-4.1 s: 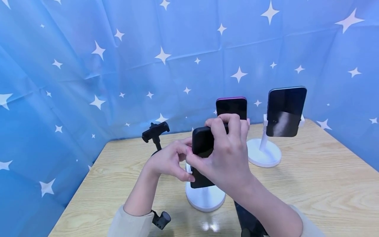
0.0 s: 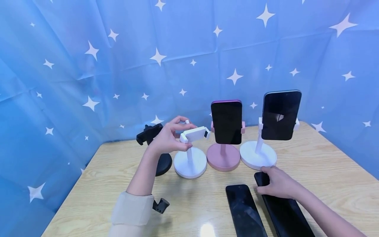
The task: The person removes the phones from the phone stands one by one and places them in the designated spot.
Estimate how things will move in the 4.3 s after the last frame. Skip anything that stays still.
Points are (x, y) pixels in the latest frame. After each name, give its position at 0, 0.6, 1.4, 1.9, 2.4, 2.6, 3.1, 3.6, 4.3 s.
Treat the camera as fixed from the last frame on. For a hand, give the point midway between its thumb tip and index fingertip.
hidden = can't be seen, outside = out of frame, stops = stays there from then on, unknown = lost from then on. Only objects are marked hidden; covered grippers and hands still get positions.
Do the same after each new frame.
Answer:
left hand: (198, 137) (198, 131) (195, 127) (195, 126) (195, 126) (195, 125) (194, 126) (194, 125) (189, 124)

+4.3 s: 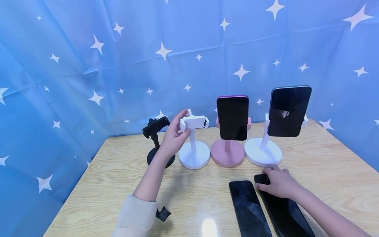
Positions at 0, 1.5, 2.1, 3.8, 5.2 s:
black smartphone: (284, 209) (283, 200) stops
purple-edged smartphone: (233, 118) (233, 118) (233, 119) (222, 146) (217, 166)
pink phone stand: (227, 145) (227, 145) (229, 147) (210, 177) (209, 192)
left hand: (194, 120) (221, 125) (225, 121) (210, 153) (202, 162)
right hand: (264, 181) (255, 122) (253, 124) unknown

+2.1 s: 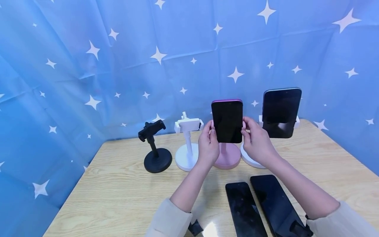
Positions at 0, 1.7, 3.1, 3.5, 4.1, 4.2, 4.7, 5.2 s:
purple-edged smartphone: (227, 121) (215, 147) (210, 168) (209, 167) (203, 163) (203, 163) stops
pink phone stand: (224, 148) (205, 178) (204, 194) (202, 195) (196, 197) stops
left hand: (219, 123) (204, 155) (196, 164) (205, 164) (207, 166) (206, 166) stops

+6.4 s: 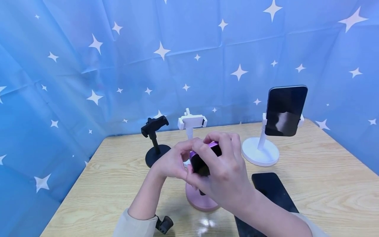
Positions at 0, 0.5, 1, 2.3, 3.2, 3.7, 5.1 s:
purple-edged smartphone: (205, 163) (210, 168) (215, 181) (284, 197) (315, 204) stops
pink phone stand: (197, 194) (196, 192) (199, 185) (206, 174) (224, 153) (226, 144) (226, 141)
left hand: (209, 165) (212, 162) (211, 164) (212, 153) (240, 127) (242, 120) (240, 118)
right hand: (198, 161) (204, 162) (205, 161) (268, 172) (294, 179) (293, 181) (289, 182)

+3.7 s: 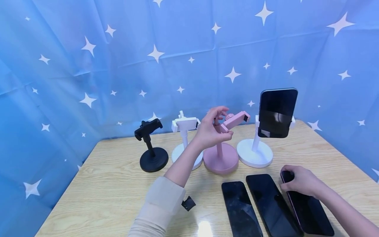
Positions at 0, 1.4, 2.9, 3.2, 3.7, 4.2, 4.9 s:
left hand: (235, 122) (234, 120) (232, 119) (231, 119) (225, 126) (237, 146) (264, 123)
right hand: (286, 181) (282, 182) (282, 181) (281, 182) (281, 178) (279, 161) (298, 123)

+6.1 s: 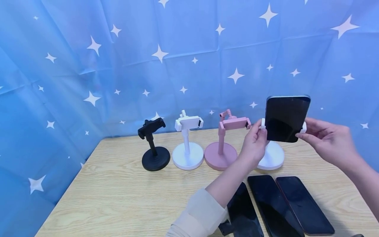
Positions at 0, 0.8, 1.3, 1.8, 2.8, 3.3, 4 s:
light blue-edged smartphone: (286, 119) (261, 133) (226, 144) (215, 156) (212, 161) (206, 160) (205, 158)
white phone stand: (269, 149) (246, 172) (210, 182) (201, 189) (196, 191) (189, 194) (191, 192)
left hand: (272, 123) (247, 144) (213, 156) (205, 166) (206, 161) (211, 164) (205, 168)
right hand: (302, 128) (281, 146) (244, 153) (233, 161) (230, 157) (190, 158) (197, 151)

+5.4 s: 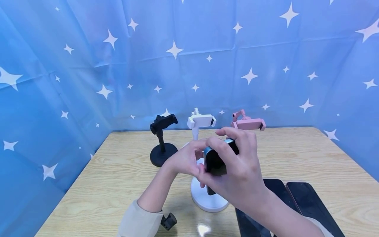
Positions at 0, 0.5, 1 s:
light blue-edged smartphone: hidden (225, 171) (258, 177)
white phone stand: (205, 191) (206, 187) (212, 182)

